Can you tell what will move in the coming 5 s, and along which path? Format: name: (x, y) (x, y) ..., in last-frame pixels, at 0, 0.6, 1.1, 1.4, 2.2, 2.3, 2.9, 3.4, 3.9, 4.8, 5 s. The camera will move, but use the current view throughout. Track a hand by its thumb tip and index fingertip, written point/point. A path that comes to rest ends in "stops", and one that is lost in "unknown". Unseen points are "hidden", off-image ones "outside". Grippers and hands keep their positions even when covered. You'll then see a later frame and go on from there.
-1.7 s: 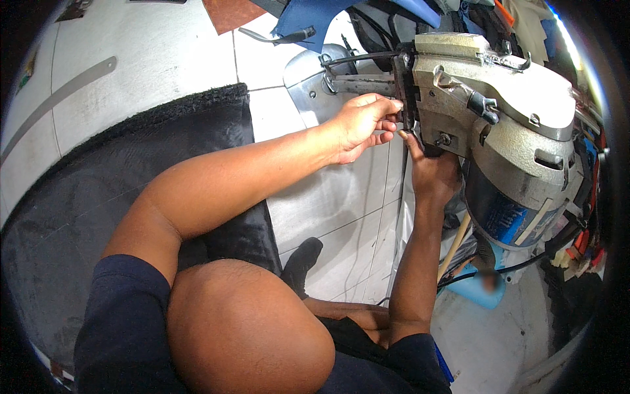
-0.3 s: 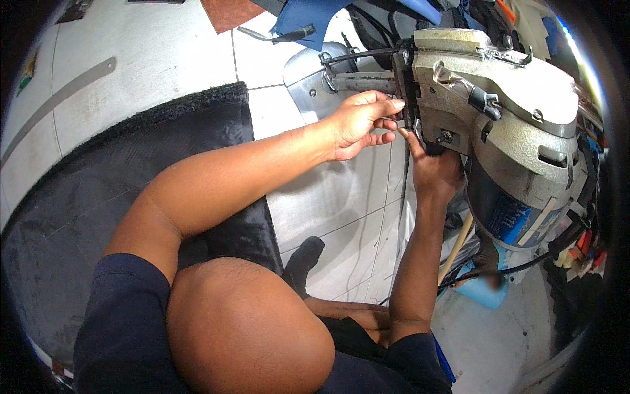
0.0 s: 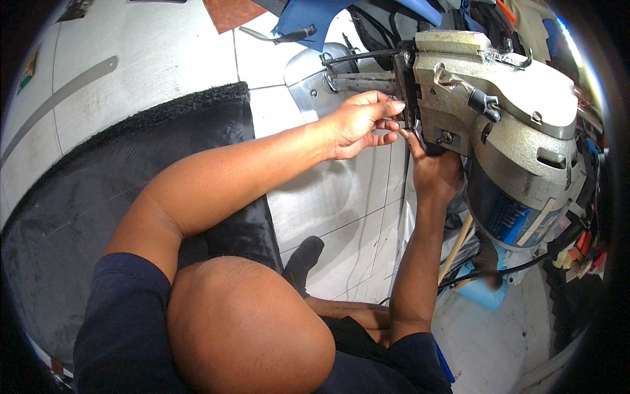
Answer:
electric fabric cutting machine: (474, 121) (475, 123) (477, 125) (477, 124) (474, 124) (473, 124) (467, 123) (456, 111) (453, 86) (424, 74) (431, 78)
left hand: (401, 105)/(397, 109) (401, 106)/(397, 110) (403, 107)/(397, 111) (402, 109)/(399, 113) (395, 123)/(397, 111) (393, 124)/(397, 111) (390, 142)/(393, 124) (338, 80)/(337, 76) (323, 3)/outside (465, 19)/(455, 24) (462, 4)/(444, 14)
right hand: (404, 134)/(449, 127) (407, 135)/(446, 130) (406, 134)/(444, 126) (405, 133)/(447, 124) (403, 141)/(442, 130) (406, 144)/(437, 130) (418, 144)/(435, 129) (417, 146)/(434, 130) (414, 126)/(425, 107) (409, 119)/(427, 101) (418, 121)/(440, 108)

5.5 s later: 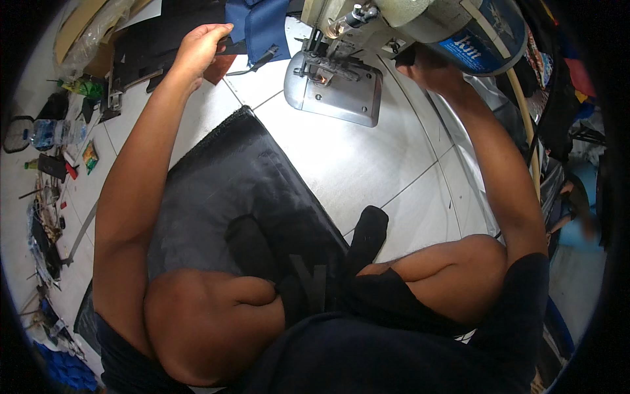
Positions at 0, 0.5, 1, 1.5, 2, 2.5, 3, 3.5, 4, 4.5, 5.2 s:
electric fabric cutting machine: (379, 22) (384, 22) (379, 23) (382, 22) (385, 21) (392, 19) (402, 19) (411, 19) stops
left hand: (231, 26)/(233, 28) (232, 26)/(233, 29) (236, 24)/(235, 27) (240, 13)/(241, 21) outside/(244, 1) (216, 4)/(222, 8) outside/(226, 2) outside/(243, 3) (243, 5)/(248, 8) (263, 13)/(265, 16) (368, 81)/(362, 61)
right hand: (399, 55)/(406, 42) (406, 47)/(407, 36) (394, 50)/(412, 45) (397, 55)/(412, 47) (397, 58)/(411, 45) (377, 78)/(407, 47) (373, 70)/(414, 37) (372, 63)/(418, 37) (373, 64)/(421, 39) (377, 64)/(422, 41) (390, 72)/(422, 49)

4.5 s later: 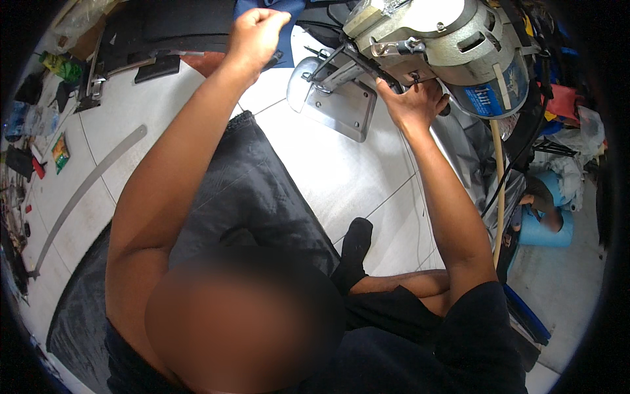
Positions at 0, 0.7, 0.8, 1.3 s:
left hand: (287, 17)/(286, 20) (379, 103)/(367, 81) stops
right hand: (378, 84)/(421, 68) (389, 94)/(419, 76) (390, 93)/(418, 75) (390, 91)/(416, 80)

